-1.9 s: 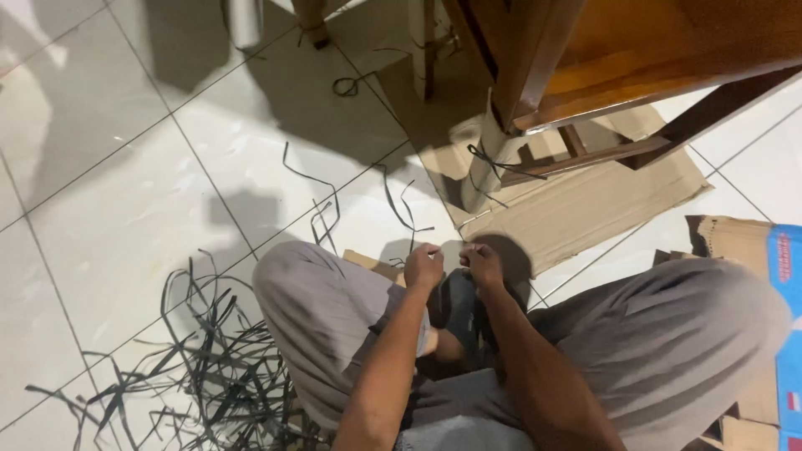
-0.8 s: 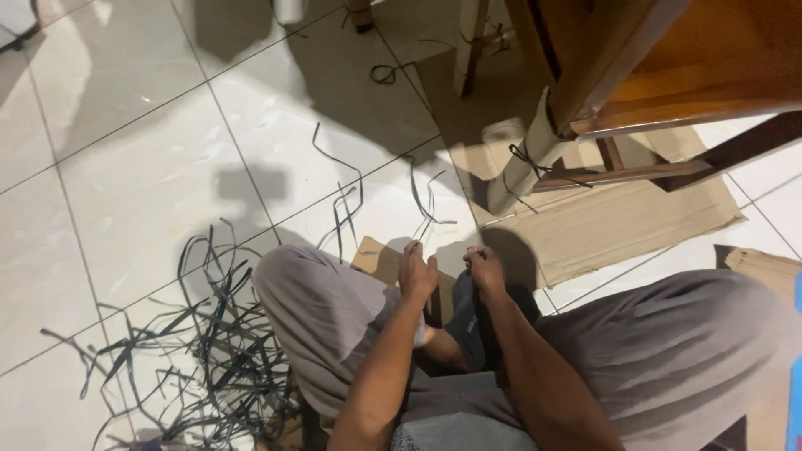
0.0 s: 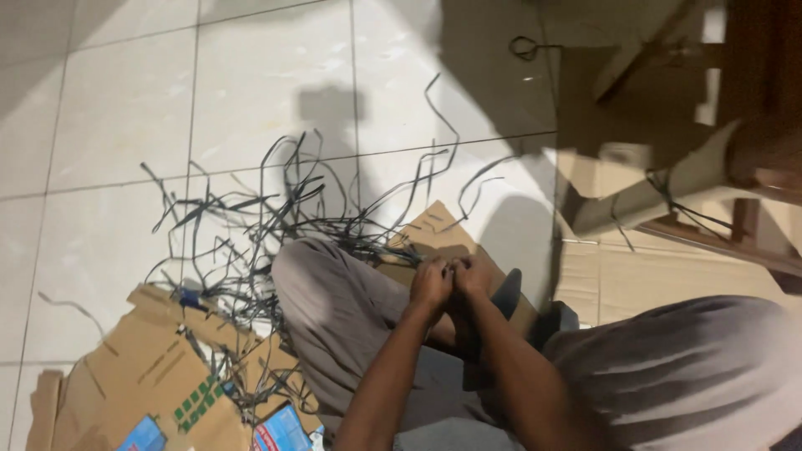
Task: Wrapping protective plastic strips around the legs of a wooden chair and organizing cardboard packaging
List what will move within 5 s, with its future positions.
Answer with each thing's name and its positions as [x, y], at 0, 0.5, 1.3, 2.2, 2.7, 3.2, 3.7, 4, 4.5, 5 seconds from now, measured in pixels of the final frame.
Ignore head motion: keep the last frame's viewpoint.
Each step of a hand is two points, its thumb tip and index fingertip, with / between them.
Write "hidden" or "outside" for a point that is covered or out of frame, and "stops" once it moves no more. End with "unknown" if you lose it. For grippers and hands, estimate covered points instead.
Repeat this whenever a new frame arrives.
bunch of black plastic strips: [382, 244] [385, 247] [400, 254] [392, 259] [391, 257] [393, 262] [395, 266] [391, 264] [353, 270] [351, 285]
left hand: [452, 269]/[446, 273] [434, 261]/[434, 264] [375, 234]/[369, 223] [352, 236]/[345, 231] [339, 248]/[334, 248] [360, 245]/[365, 246] [365, 248]/[360, 240] [349, 244]/[350, 237] [302, 289]/[301, 284] [303, 360]/[307, 346]
right hand: [455, 262]/[459, 264] [454, 273]/[463, 270] [444, 280]/[449, 270] [445, 280]/[449, 274] [445, 285]/[452, 277] [449, 287]/[457, 278] [451, 291]/[458, 284] [451, 289]/[459, 283] [413, 287]/[410, 284] [385, 303]/[379, 299]

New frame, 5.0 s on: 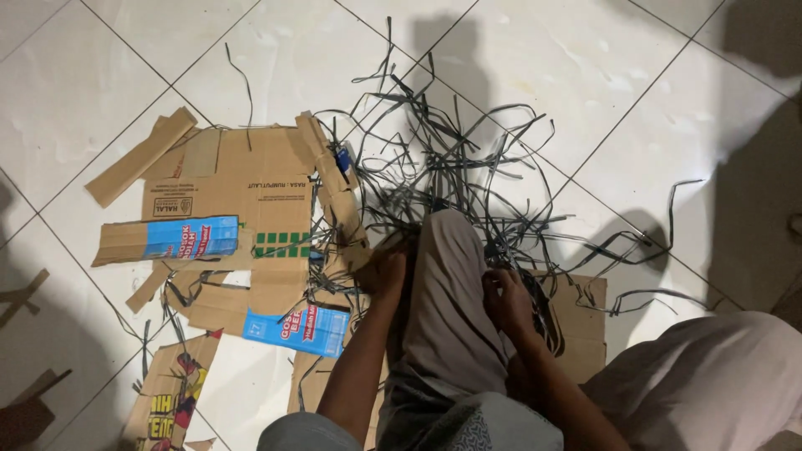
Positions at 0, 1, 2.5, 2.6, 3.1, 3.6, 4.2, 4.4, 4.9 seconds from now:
thin black plastic strip: hidden [353, 215] [578, 287] [579, 287] [584, 292] [601, 286] [617, 296] [628, 314] [689, 399]
bunch of black plastic strips: [516, 257] [519, 246] [641, 250] [641, 250] [641, 250] [641, 250] [641, 250] [641, 250] hidden
left hand: [386, 263]/[393, 255] [376, 221]/[375, 221] [561, 264]/[558, 263] [553, 259]/[555, 262] [567, 258]/[558, 257] [595, 256]/[592, 263] [608, 275]/[601, 279] [628, 285]/[622, 288] [687, 364]/[695, 356]
right hand: [489, 285]/[487, 278] [498, 299]/[497, 292] [575, 324]/[571, 326] [576, 329]/[573, 331] [578, 335]/[576, 336] [601, 317]/[609, 309] [615, 319]/[605, 324] [633, 341]/[623, 347] [654, 438]/[640, 438]

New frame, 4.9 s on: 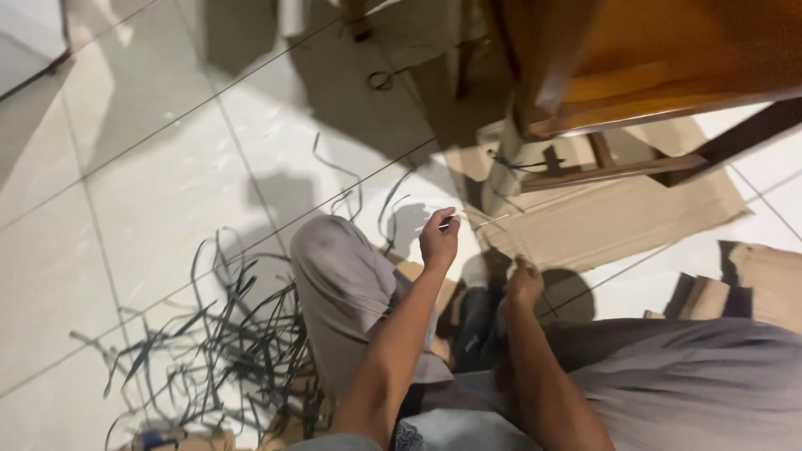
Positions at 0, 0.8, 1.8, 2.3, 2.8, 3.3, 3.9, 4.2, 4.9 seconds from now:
thin black plastic strip: [489, 223] [500, 194] [490, 204] [495, 213] [495, 217] [497, 215] [489, 217] [486, 215] [484, 211]
left hand: [457, 218]/[454, 209] [498, 142]/[491, 164] [470, 191]/[468, 196] [483, 216]/[485, 214] [497, 217]/[490, 218] [490, 224]/[489, 222] [484, 227]/[482, 225] [479, 226]/[480, 220] [483, 215]/[480, 215]
right hand: [519, 256]/[519, 265] [519, 194]/[515, 195] [510, 204]/[511, 200] [507, 224]/[506, 225] [492, 234]/[492, 233] [505, 223]/[505, 216] [494, 221]/[499, 217] [488, 220]/[490, 214] [489, 219]/[488, 214]

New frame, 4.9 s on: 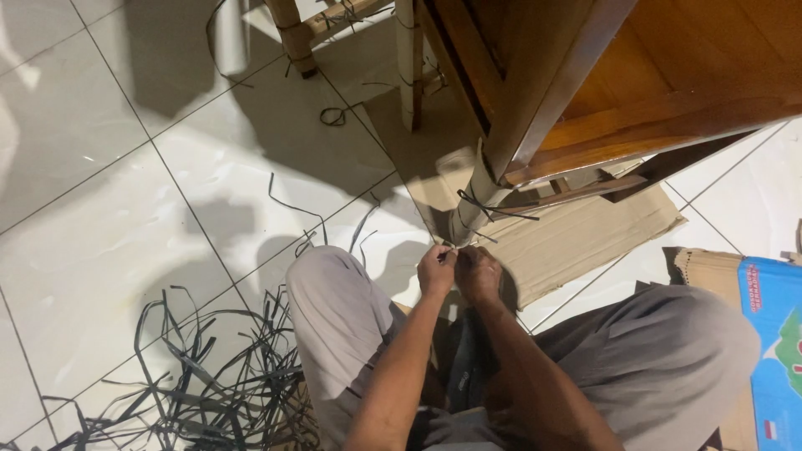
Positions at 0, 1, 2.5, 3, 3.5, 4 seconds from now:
thin black plastic strip: [455, 248] [462, 246] [468, 241] stops
left hand: [454, 253]/[451, 252] [457, 253]/[460, 245] [446, 246]/[447, 242] [450, 238]/[444, 237] [441, 238]/[446, 238] [448, 241]/[452, 242]
right hand: [460, 256]/[459, 251] [466, 254]/[465, 255] [491, 248]/[491, 243] [489, 253]/[490, 248] [492, 252]/[495, 252] [478, 253]/[477, 249]

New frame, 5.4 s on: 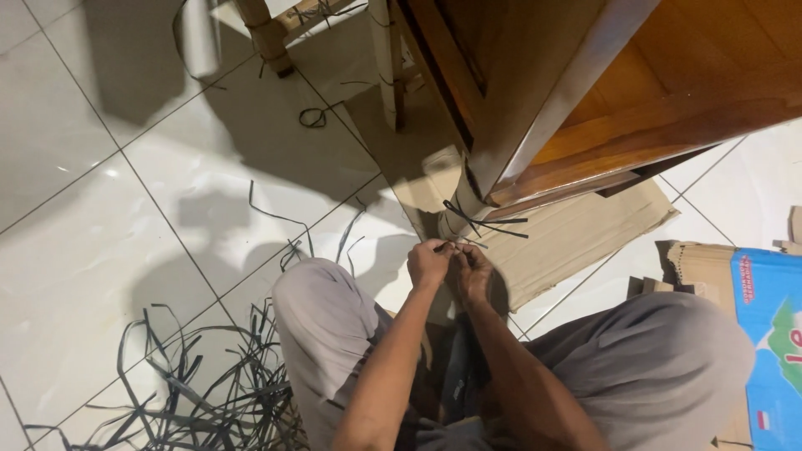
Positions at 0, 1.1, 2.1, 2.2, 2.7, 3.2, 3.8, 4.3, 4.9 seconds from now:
right hand: [453, 248]/[457, 247] [459, 246]/[459, 244] [459, 247]/[458, 245] [460, 248]/[458, 246] [459, 247]/[459, 246] [472, 243]/[475, 240] [480, 245]/[486, 247] stops

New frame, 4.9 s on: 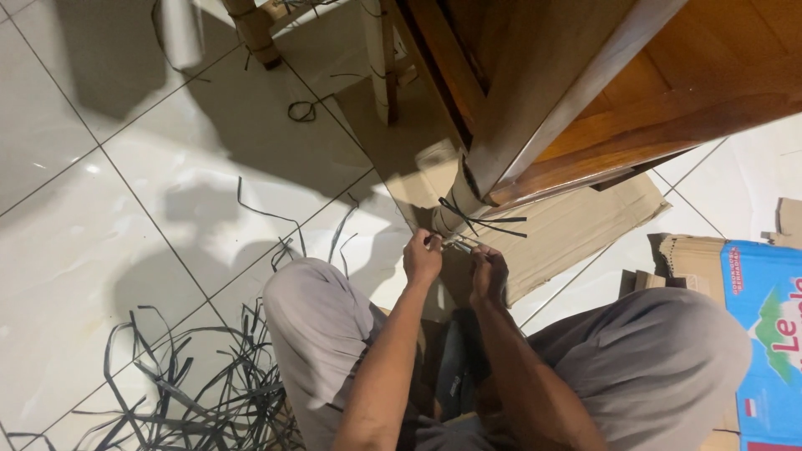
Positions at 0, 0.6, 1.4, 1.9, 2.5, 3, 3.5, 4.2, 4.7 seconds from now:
wooden chair: [576, 94] [576, 94] [576, 94] [576, 94] [576, 94] [650, 79] [603, 85] [575, 94] [582, 86]
left hand: [437, 238]/[433, 239] [435, 230]/[431, 231] [450, 244]/[449, 243] [470, 256]/[472, 255] [515, 215]/[514, 209] [612, 170]/[545, 163] [552, 157]/[492, 136] [531, 171]/[513, 219] [548, 177]/[491, 160]
right hand: [474, 249]/[477, 247] [483, 252]/[484, 252] [538, 192]/[543, 198] [637, 160]/[645, 160] [691, 147]/[657, 151] [676, 162]/[670, 157] [632, 166]/[630, 176] [632, 178]/[630, 194] [775, 141]/[777, 141]

